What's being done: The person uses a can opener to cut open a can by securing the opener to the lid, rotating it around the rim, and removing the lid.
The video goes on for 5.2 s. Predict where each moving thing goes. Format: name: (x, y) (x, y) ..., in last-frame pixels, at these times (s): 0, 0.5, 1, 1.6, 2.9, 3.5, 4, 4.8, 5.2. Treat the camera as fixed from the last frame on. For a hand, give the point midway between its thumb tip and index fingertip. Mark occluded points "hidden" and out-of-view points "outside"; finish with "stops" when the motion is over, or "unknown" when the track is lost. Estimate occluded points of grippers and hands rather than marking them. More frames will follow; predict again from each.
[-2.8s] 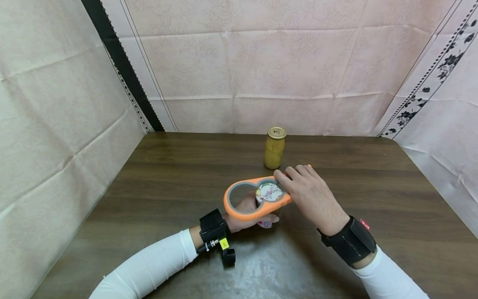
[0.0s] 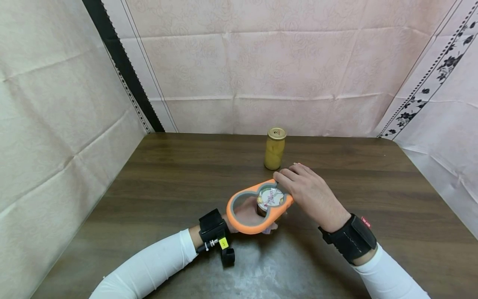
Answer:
left hand: (273, 194) (275, 197) (275, 198) (278, 200) (283, 218) unknown
right hand: (280, 183) (280, 182) (279, 181) (278, 184) (276, 187) (274, 189) stops

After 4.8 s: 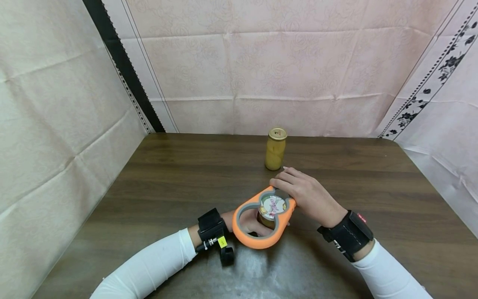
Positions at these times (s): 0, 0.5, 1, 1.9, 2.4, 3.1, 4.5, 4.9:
left hand: (282, 225) (282, 227) (282, 229) (281, 228) (282, 225) (282, 226) (281, 211) (276, 213)

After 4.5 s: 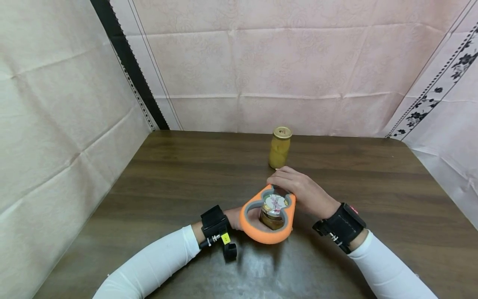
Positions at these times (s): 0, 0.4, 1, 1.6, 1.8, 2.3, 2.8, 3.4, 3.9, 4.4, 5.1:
orange and gray jar opener: (273, 204) (273, 203) (274, 202) (275, 198) (276, 197) (278, 187) (280, 180) (282, 173) (283, 174) (284, 177) (291, 180)
round white patterned jar lid: (274, 203) (274, 203) (275, 201) (275, 198) (275, 197) (274, 183) (277, 185) (281, 179) (283, 177) (283, 178) (291, 181)
left hand: (284, 212) (280, 213) (281, 220) (282, 229) (281, 231) (282, 230) (282, 230) (281, 229) (281, 228) (282, 224) (278, 223)
right hand: (270, 189) (270, 189) (271, 189) (271, 192) (272, 191) (277, 190) (280, 189) (280, 188) (281, 192) (282, 196) (288, 203)

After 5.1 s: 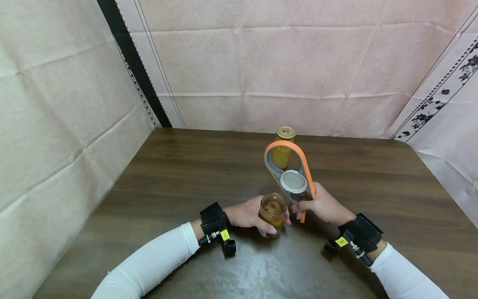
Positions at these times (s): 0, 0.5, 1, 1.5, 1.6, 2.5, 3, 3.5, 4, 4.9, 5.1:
orange and gray jar opener: (294, 180) (297, 181) (301, 189) (305, 193) (306, 193) (304, 193) (303, 193) (302, 194) (304, 194) (295, 201) (293, 201)
small glass jar of brown food: (273, 215) (270, 211) (264, 206) (261, 201) (261, 200) (254, 186) (252, 180) (251, 175) (250, 170) (250, 163) (250, 163)
round white patterned jar lid: (294, 181) (297, 181) (301, 189) (305, 192) (306, 192) (304, 192) (302, 192) (302, 194) (303, 193) (295, 199) (292, 199)
left hand: (280, 223) (278, 219) (273, 212) (270, 208) (269, 205) (262, 186) (259, 177) (255, 168) (253, 165) (254, 160) (254, 161)
right hand: (291, 203) (292, 205) (297, 213) (302, 219) (303, 220) (302, 220) (300, 217) (300, 217) (302, 219) (295, 228) (295, 225)

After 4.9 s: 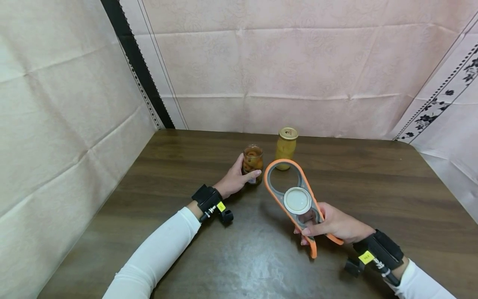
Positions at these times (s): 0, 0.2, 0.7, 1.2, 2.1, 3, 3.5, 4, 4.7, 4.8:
orange and gray jar opener: (297, 202) (296, 202) (294, 205) (292, 204) (288, 212) (288, 209) stops
small glass jar of brown food: (252, 164) (253, 164) (253, 164) (252, 163) (253, 164) (253, 163) (253, 161) (253, 156) (251, 151) (252, 151)
round white patterned jar lid: (297, 200) (295, 200) (292, 202) (291, 200) (288, 211) (288, 205) (287, 205) stops
left hand: (256, 161) (256, 162) (255, 161) (255, 161) (256, 161) (256, 161) (256, 159) (252, 154) (249, 151) (249, 151)
right hand: (298, 229) (297, 226) (296, 224) (298, 218) (298, 212) (303, 221) (306, 224) stops

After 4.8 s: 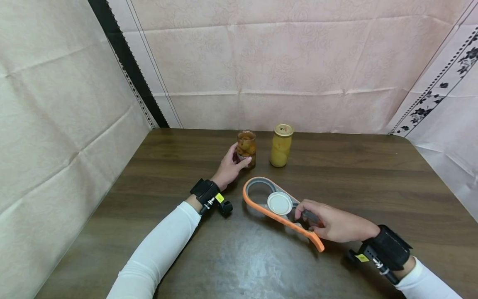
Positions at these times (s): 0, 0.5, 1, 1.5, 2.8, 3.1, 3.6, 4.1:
orange and gray jar opener: (281, 208) (279, 211) (277, 212) (278, 210) (283, 202) (282, 202) (287, 199) (296, 215)
round white patterned jar lid: (279, 203) (277, 207) (275, 208) (274, 216) stops
left hand: (244, 149) (236, 153) (236, 154) (236, 155) (246, 169) (252, 171) (262, 168) (270, 164)
right hand: (303, 225) (298, 230) (297, 231) (299, 228) (298, 214) (299, 220) (304, 212) (297, 211)

